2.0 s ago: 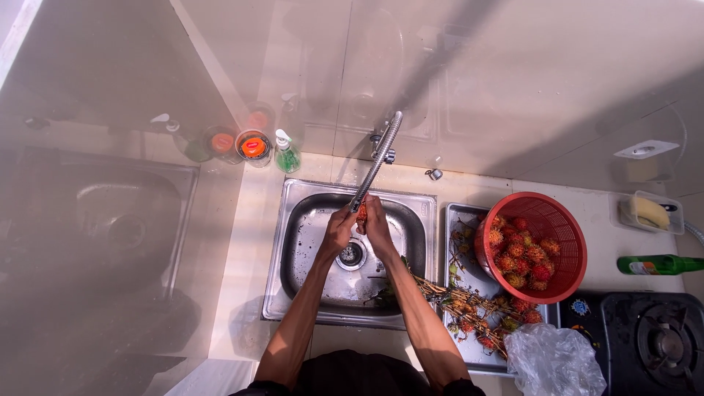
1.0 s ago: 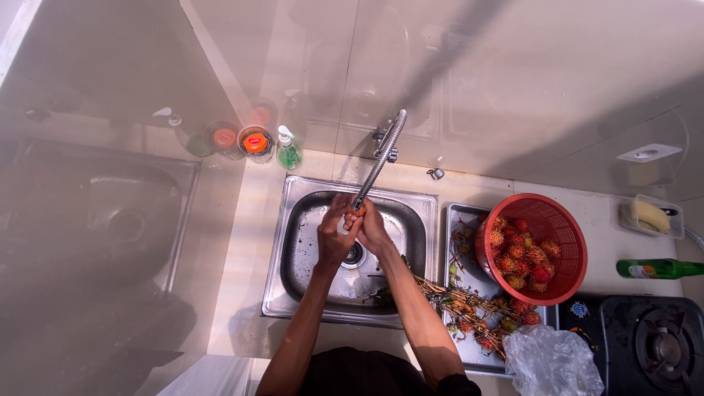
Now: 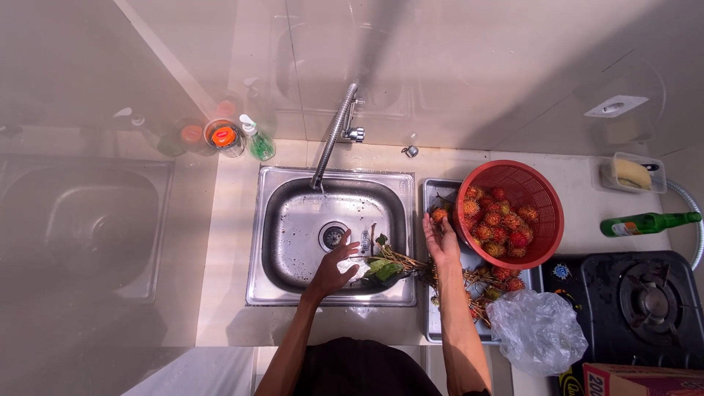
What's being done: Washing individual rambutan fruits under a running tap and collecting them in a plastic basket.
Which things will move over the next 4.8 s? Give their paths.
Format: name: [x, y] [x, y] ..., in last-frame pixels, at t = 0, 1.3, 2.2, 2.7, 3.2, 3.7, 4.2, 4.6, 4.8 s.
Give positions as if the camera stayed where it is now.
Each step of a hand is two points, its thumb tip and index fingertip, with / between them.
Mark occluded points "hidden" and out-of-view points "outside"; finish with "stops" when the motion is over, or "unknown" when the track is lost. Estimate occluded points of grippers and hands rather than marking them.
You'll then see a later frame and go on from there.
red rambutan fruit: [440, 217] [523, 242] hidden hidden hidden hidden hidden hidden hidden
red rambutan fruit: [449, 298] [449, 298] [440, 296] [454, 297] [491, 300] [477, 275] [482, 277] [398, 223] [333, 202]
left hand: [357, 269]/[360, 245] [435, 293]/[439, 281] [443, 281]/[445, 275] [441, 279]/[443, 274] [439, 283]/[456, 267] [484, 285]/[484, 278] [461, 246]/[451, 240] [395, 221]/[401, 210] [329, 196]/[334, 193]
right hand: [445, 218]/[439, 219] [513, 241]/[523, 230] [426, 305]/[446, 292] [444, 305]/[457, 288] [490, 313]/[492, 287] [470, 276]/[469, 264] [488, 284]/[495, 269] [401, 236]/[410, 220] [354, 226]/[358, 213]

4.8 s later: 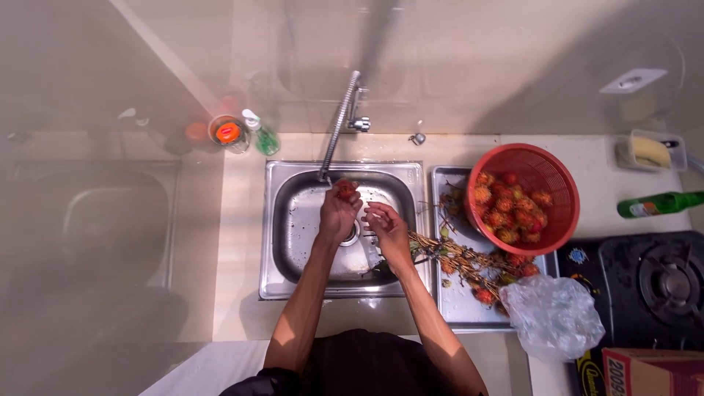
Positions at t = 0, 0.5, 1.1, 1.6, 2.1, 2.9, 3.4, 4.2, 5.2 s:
red rambutan fruit: [345, 190] [332, 188] [332, 181] [334, 186] [335, 188] [333, 185] [325, 182] [332, 177] [338, 180]
left hand: [342, 185]/[346, 181] [323, 171]/[337, 172] [328, 168]/[335, 167] [331, 176]/[334, 169] [328, 173]/[331, 153] [325, 170]/[329, 156] [318, 168]/[333, 175] [322, 158]/[334, 156] [329, 171]/[341, 169]
right hand: [368, 214]/[371, 201] [347, 200]/[341, 198] [332, 177]/[334, 171] [330, 181]/[325, 168] [345, 177]/[332, 173] [333, 188]/[326, 169] [330, 202]/[334, 179] [336, 202]/[349, 169] [344, 199]/[353, 172]

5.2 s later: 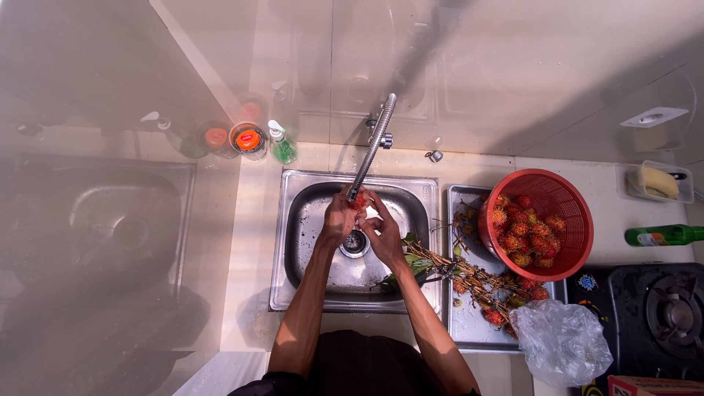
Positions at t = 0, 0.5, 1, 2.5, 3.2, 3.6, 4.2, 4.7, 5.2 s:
left hand: [349, 191]/[361, 189] [353, 194]/[363, 187] [342, 192]/[348, 193] [341, 191]/[343, 180] [342, 198]/[347, 186] stops
right hand: [363, 220]/[373, 192] [361, 207]/[367, 185] [356, 202]/[346, 196] [362, 211]/[354, 193] [361, 206]/[352, 188] [360, 209]/[351, 193] [359, 206]/[349, 187] [359, 209]/[348, 188] [351, 200]/[340, 192]

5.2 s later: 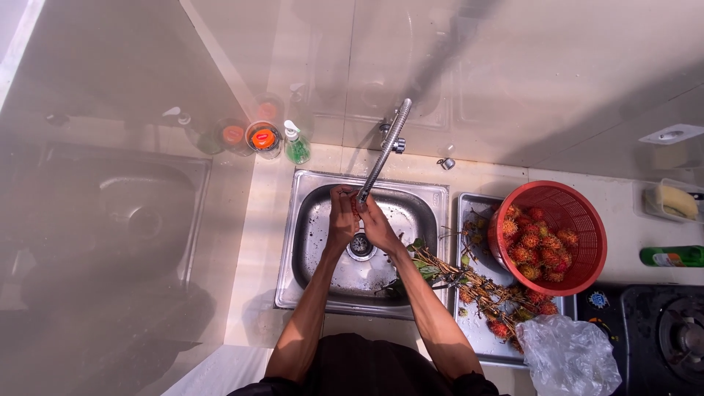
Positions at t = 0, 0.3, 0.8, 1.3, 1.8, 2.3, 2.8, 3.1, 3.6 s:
red rambutan fruit: [357, 205] [356, 205] [361, 206] [360, 208] [361, 210] [362, 210] [364, 207] [354, 195] [371, 197]
left hand: [350, 200]/[353, 188] [355, 207]/[354, 191] [351, 199]/[355, 187] [345, 196]/[353, 187] [349, 199]/[357, 188] [349, 201]/[357, 189] [357, 196]/[365, 184] [342, 188]/[358, 193] [358, 186]/[366, 179]
right hand: [360, 201]/[349, 192] [361, 206]/[350, 194] [362, 205]/[350, 191] [365, 209]/[355, 188] [371, 212]/[361, 189] [376, 213]/[367, 192] [366, 195]/[361, 201] [352, 210]/[353, 201] [364, 202]/[373, 181]

